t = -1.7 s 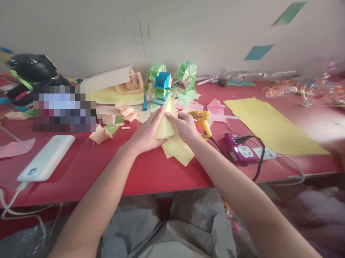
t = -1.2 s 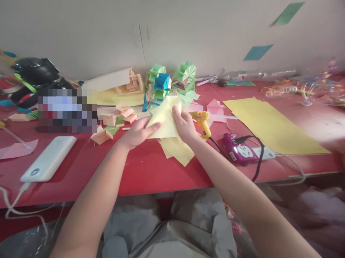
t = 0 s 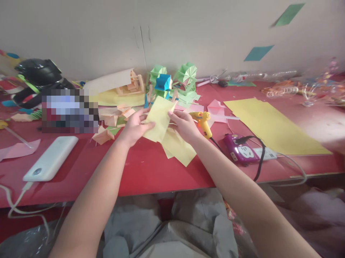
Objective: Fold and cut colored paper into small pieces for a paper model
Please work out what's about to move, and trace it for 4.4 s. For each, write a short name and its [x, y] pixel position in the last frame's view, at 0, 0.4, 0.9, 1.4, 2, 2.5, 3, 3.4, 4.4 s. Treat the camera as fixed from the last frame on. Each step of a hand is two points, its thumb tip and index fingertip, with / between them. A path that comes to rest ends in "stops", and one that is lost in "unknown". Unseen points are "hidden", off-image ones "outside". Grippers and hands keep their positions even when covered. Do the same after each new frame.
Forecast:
pale yellow folded paper square: [159, 120] [158, 135] [168, 140] [167, 140] [168, 140] [168, 140] [168, 140] [165, 143] [161, 148]
left hand: [159, 123]/[154, 110] [163, 124]/[157, 116] [162, 122]/[157, 120] [162, 121]/[158, 117] [161, 119]/[157, 118] [162, 117]/[161, 118] [162, 118]/[162, 118] [162, 120]/[158, 117] [162, 121]/[158, 116]
right hand: [168, 109]/[166, 113] [160, 118]/[169, 127] [164, 115]/[163, 118] [161, 120]/[159, 117] [160, 120]/[161, 121] [162, 119]/[158, 120] [162, 120]/[158, 124] stops

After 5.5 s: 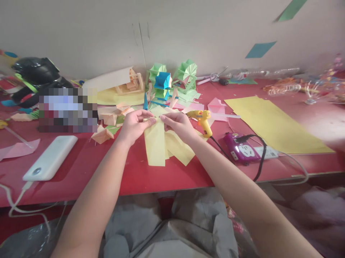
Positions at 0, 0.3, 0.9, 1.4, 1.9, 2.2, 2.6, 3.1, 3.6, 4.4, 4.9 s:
pale yellow folded paper square: [155, 143] [159, 143] [157, 139] [159, 140] [160, 143] [161, 141] [161, 140] [160, 140] [159, 141] [159, 138] [161, 133]
left hand: [160, 120]/[153, 117] [159, 118]/[154, 117] [156, 116]/[151, 115] [157, 117]/[156, 114] [158, 118]/[159, 116] [157, 118]/[159, 115] [157, 117]/[158, 115] [156, 117]/[157, 115] [156, 117]/[159, 115] [156, 113]/[152, 113] [156, 112]/[155, 116]
right hand: [159, 116]/[160, 122] [159, 118]/[162, 126] [160, 117]/[162, 126] [160, 117]/[163, 126] [158, 119]/[162, 127] [160, 118]/[160, 124] [161, 119]/[159, 124] [161, 120]/[159, 120] [161, 120]/[160, 119] [163, 114]/[166, 120] [166, 111]/[169, 118]

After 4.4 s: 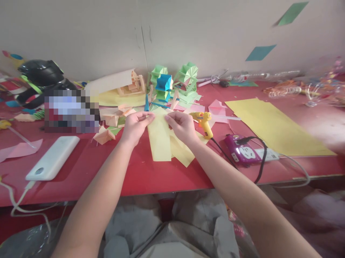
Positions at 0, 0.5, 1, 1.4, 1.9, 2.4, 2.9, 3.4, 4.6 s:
pale yellow folded paper square: [160, 139] [162, 134] [163, 129] [166, 125] [168, 121] [169, 119] [168, 123] [164, 123] [158, 133]
left hand: [157, 115]/[154, 115] [157, 113]/[157, 117] [163, 120]/[159, 121] [166, 122]/[162, 124] [166, 124]/[160, 128] [168, 131]/[163, 131] [165, 129]/[164, 130] [162, 121]/[159, 125] [161, 120]/[158, 116]
right hand: [164, 116]/[167, 122] [168, 112]/[170, 119] [172, 109]/[173, 116] [177, 105]/[176, 111] [181, 103]/[180, 109] [183, 101]/[182, 109] [179, 104]/[179, 110] [166, 115]/[167, 121] [158, 122]/[159, 119]

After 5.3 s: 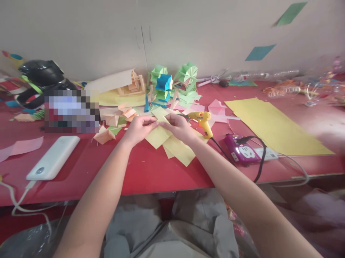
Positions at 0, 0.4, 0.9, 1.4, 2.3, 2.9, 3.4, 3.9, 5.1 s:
pale yellow folded paper square: [158, 135] [158, 135] [159, 135] [159, 136] [157, 130] [162, 126] [164, 128] [157, 123] [158, 127]
left hand: [162, 123]/[160, 123] [165, 126]/[162, 124] [164, 124]/[163, 124] [164, 125]/[162, 125] [159, 118]/[157, 119] [158, 119]/[160, 120] [163, 123]/[163, 117] [160, 119]/[157, 117] [162, 121]/[157, 116]
right hand: [157, 124]/[163, 124] [160, 118]/[166, 124] [159, 120]/[167, 125] [161, 116]/[167, 125] [157, 125]/[168, 127] [164, 127]/[166, 127] [158, 128]/[162, 126] [159, 125]/[162, 125] [165, 114]/[169, 123]

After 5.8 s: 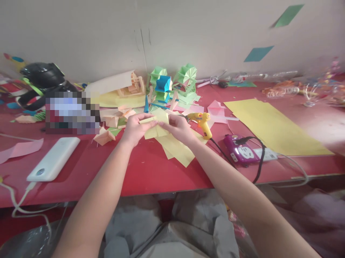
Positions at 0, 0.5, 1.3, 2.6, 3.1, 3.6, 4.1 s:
left hand: [160, 121]/[156, 116] [159, 119]/[156, 119] [160, 119]/[156, 118] [161, 120]/[155, 118] [160, 120]/[155, 118] [158, 117]/[153, 118] [156, 112]/[155, 111]
right hand: [157, 122]/[165, 127] [157, 124]/[163, 126] [163, 127]/[161, 125] [159, 123]/[166, 123] [158, 122]/[168, 124] [160, 125]/[160, 125] [162, 119]/[169, 123]

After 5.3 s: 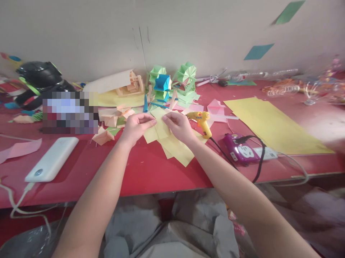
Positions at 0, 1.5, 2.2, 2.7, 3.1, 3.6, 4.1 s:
pale yellow folded paper square: [157, 130] [156, 135] [157, 136] [158, 137] [157, 139] [157, 136] [158, 132]
right hand: [162, 117]/[164, 123] [161, 121]/[166, 126] [158, 122]/[162, 127] [160, 124]/[162, 127] [157, 124]/[161, 130] [159, 122]/[163, 127] [161, 117]/[163, 124]

